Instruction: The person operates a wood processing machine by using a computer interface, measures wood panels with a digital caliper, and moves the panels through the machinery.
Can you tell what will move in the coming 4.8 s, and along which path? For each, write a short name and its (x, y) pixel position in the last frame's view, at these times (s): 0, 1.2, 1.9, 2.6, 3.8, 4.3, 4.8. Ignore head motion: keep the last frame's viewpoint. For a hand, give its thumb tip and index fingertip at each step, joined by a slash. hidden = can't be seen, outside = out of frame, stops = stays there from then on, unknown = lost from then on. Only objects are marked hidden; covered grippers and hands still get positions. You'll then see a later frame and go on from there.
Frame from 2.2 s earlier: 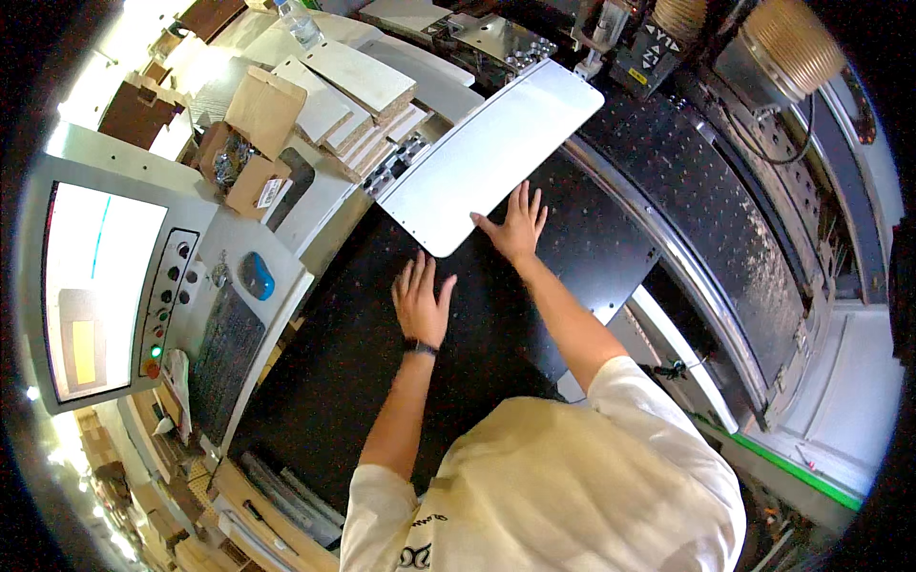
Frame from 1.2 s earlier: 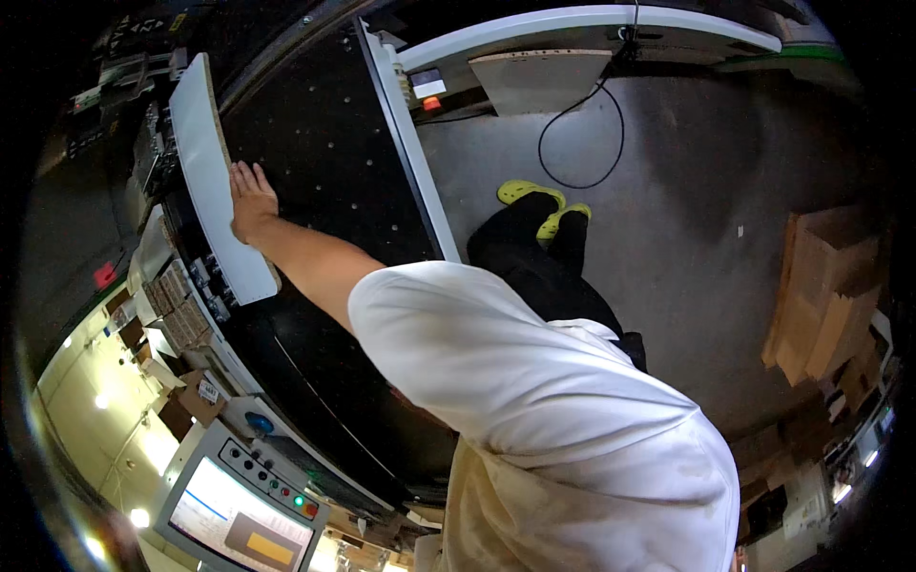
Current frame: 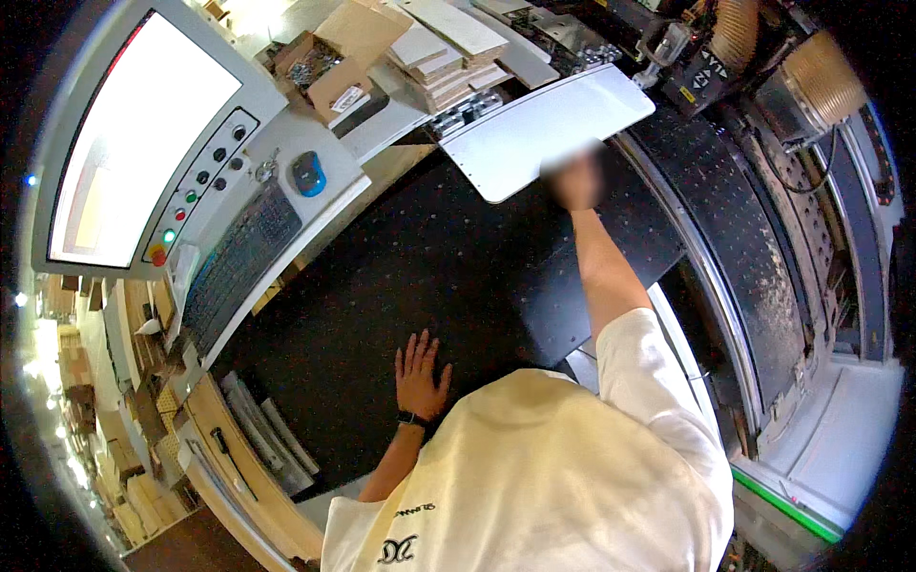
white panel with rounded corners and drilled ends: (544, 129) (408, 233) stops
left hand: (443, 368)/(430, 343) (408, 370)/(395, 357) (386, 382)/(377, 374) (390, 382)/(381, 375) (365, 416)/(359, 406) stops
right hand: (545, 163)/(554, 157) (513, 289)/(508, 258) (488, 323)/(478, 306) (489, 323)/(480, 306) (470, 344)/(464, 331) (467, 360)/(460, 348) (492, 238)/(488, 218)

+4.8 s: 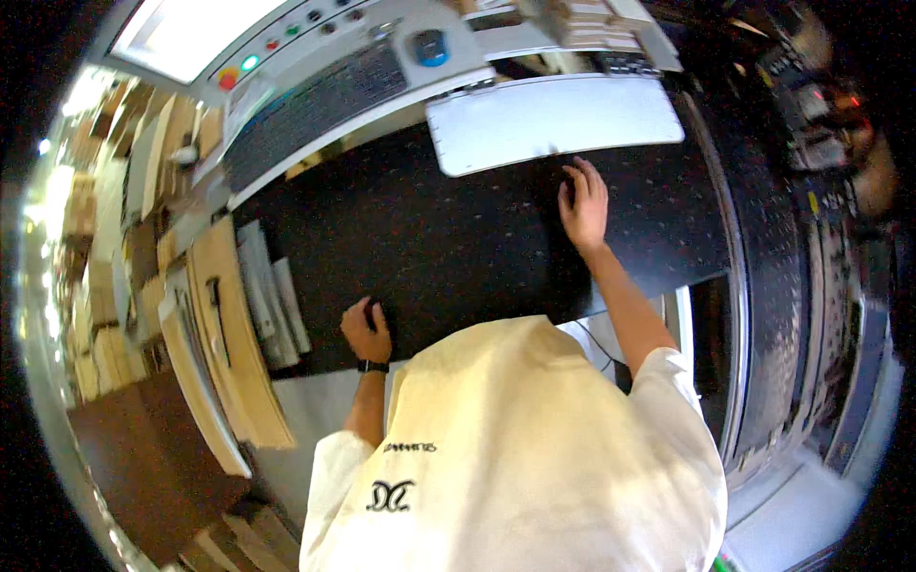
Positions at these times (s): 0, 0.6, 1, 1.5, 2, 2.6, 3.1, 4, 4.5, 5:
white panel with rounded corners and drilled ends: (555, 120) (532, 157) (488, 244) (483, 260) (486, 260) (477, 261) (477, 253) (475, 251) (479, 248) (450, 264)
left hand: (376, 306)/(367, 299) (433, 266)/(421, 250) (433, 284)/(418, 253) (372, 289)/(346, 274) (363, 286)/(341, 269) (371, 321)/(340, 314) (379, 309)/(357, 293) (378, 321)/(351, 310) (299, 430)/(291, 428) (260, 433)/(250, 432)
right hand: (562, 186)/(567, 166) (488, 230)/(496, 195) (571, 218)/(606, 186) (615, 241)/(628, 227) (643, 271)/(651, 262) (636, 270)/(640, 261) (641, 262)/(646, 252) (643, 235)/(651, 227) (490, 250)/(494, 235) (452, 286)/(453, 273)

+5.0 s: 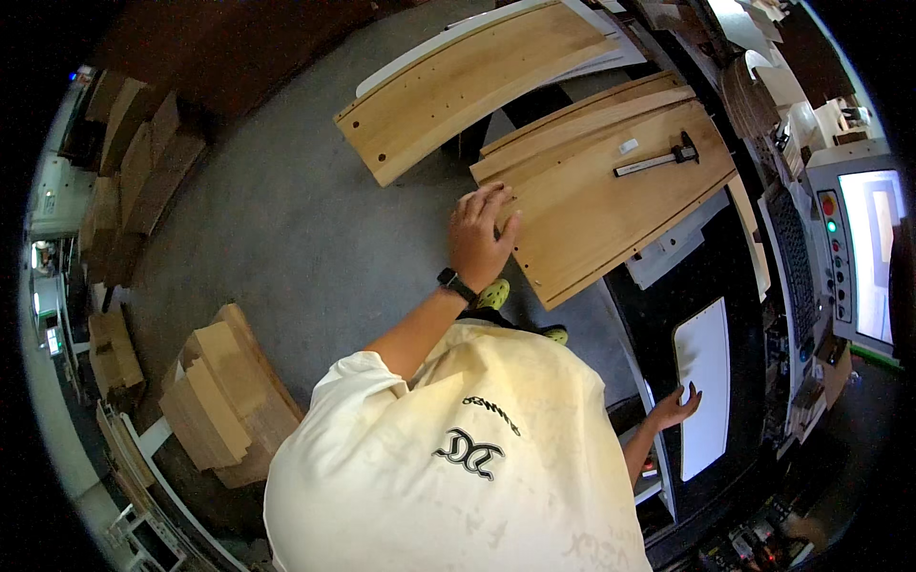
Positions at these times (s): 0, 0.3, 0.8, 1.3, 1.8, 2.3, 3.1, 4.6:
white panel with rounded corners and drilled ends: (704, 386) (701, 395) (709, 391) (709, 384) (684, 386) (685, 400) (673, 383) (674, 395)
left hand: (515, 216)/(508, 193) (526, 212)/(521, 195) (481, 171)/(479, 162) (491, 175)/(486, 162) (507, 209)/(507, 192) (599, 280)/(610, 267) (559, 271)/(564, 257) (394, 197)/(409, 186)
right hand: (684, 385)/(694, 385) (677, 394)/(686, 392) (656, 376)/(670, 374) (671, 391)/(685, 392) (629, 383)/(670, 381) (666, 418)/(680, 403) (643, 404)/(663, 386) (622, 315)/(648, 319)

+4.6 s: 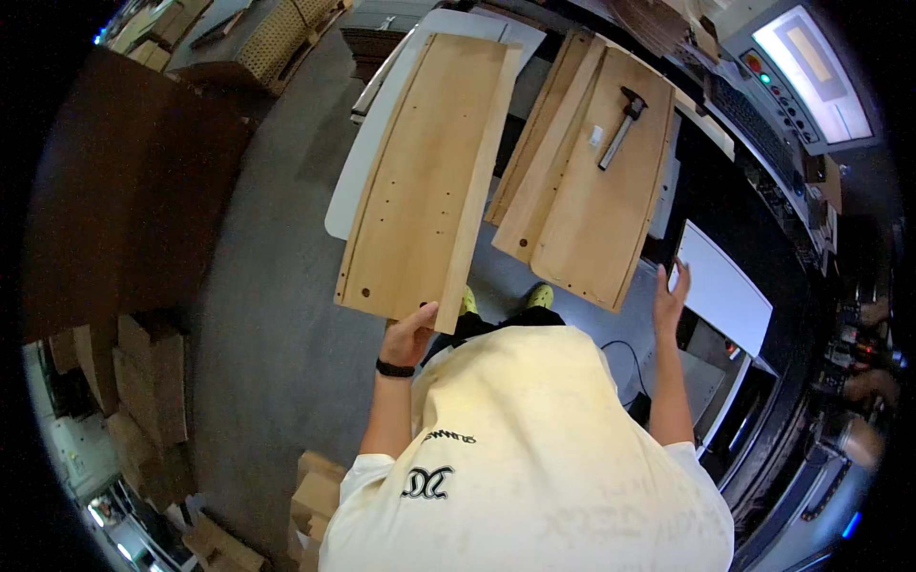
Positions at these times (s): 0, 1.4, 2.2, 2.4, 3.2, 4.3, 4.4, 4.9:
digital caliper: (623, 126) (631, 127) (658, 162) (678, 184) (661, 171) (666, 181) stops
wide wooden panel with white sticker: (608, 179) (608, 179) (608, 179) (604, 179) (618, 193) (528, 192) (527, 193) (569, 214)
narrow wooden panel with drilled holes: (426, 174) (446, 173) (438, 172) stops
left hand: (431, 306)/(434, 287) (442, 303)/(443, 287) (501, 320)/(505, 314) (549, 279)/(553, 281) (579, 285)/(574, 283) (496, 371)/(486, 320) (492, 369)/(480, 320) (507, 352)/(513, 331)
right hand: (656, 270)/(675, 258) (618, 160)/(628, 148) (665, 191)/(660, 192) (682, 214)/(675, 213) (654, 197)/(651, 194) (619, 198)/(590, 183) (607, 191)/(569, 183) (621, 218)/(609, 213)

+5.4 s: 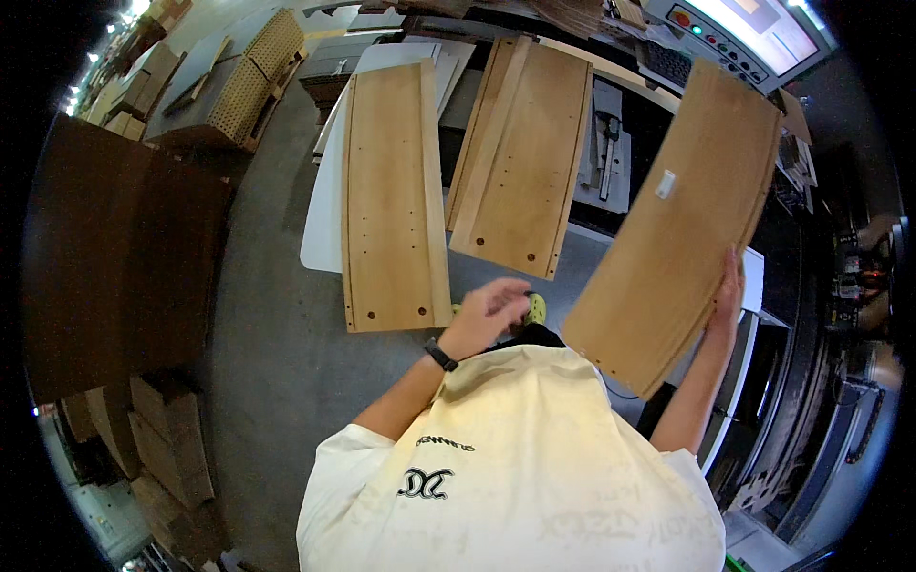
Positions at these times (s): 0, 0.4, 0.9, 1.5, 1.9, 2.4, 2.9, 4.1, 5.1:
wide wooden panel with white sticker: (684, 229) (729, 253) (718, 244) (668, 219) (612, 196) (537, 167) (520, 166) (583, 225) (583, 225)
narrow wooden panel with drilled holes: (394, 193) (394, 193) (394, 193) (394, 193) (394, 193) (394, 193) (432, 200) (488, 220) (646, 490)
narrow wooden panel with drilled holes: (527, 157) (528, 154) (523, 171) (411, 202) (372, 214) (385, 207) (376, 210) (485, 209) (633, 489)
left hand: (522, 306)/(522, 281) (491, 194)/(457, 174) (476, 196)/(455, 204) (360, 266)/(354, 274) (337, 263)/(333, 267) (356, 268)/(341, 272) (347, 264)/(354, 280) (388, 297)/(383, 269) (633, 484)/(620, 472)
right hand: (729, 246)/(723, 243) (766, 285)/(758, 276) (758, 262)/(749, 257) (717, 227)/(709, 221) (660, 188)/(648, 189) (578, 148)/(571, 153) (554, 155)/(573, 150) (491, 266)/(532, 235) (621, 495)/(612, 487)

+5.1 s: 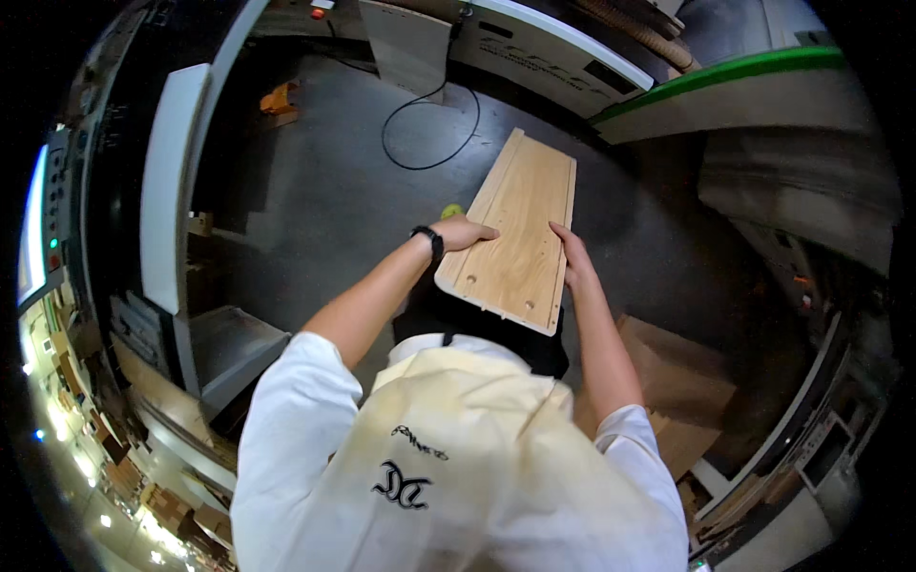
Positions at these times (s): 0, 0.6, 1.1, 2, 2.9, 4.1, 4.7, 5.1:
narrow wooden panel with drilled holes: (501, 229) (573, 179) (600, 159) (595, 122) hidden hidden hidden hidden
narrow wooden panel with drilled holes: (518, 229) (575, 173) (603, 155) (617, 110) hidden hidden hidden hidden
long white grooved panel: (226, 475) (226, 475) (226, 475) (226, 475) (226, 475) (226, 475) (201, 447) (210, 453)
left hand: (498, 236)/(482, 241) (559, 161)/(552, 170) (575, 124)/(580, 136) (583, 91)/(581, 105) (492, 388)/(496, 380) (274, 484)/(282, 484) (244, 465)/(253, 464) (254, 476)/(262, 472)
right hand: (548, 226)/(538, 229) (592, 181)/(580, 185) (610, 157)/(598, 161) (633, 122)/(618, 119) (432, 183)/(432, 168) (236, 338)/(239, 331) (229, 445)/(205, 425) (230, 446)/(207, 426)

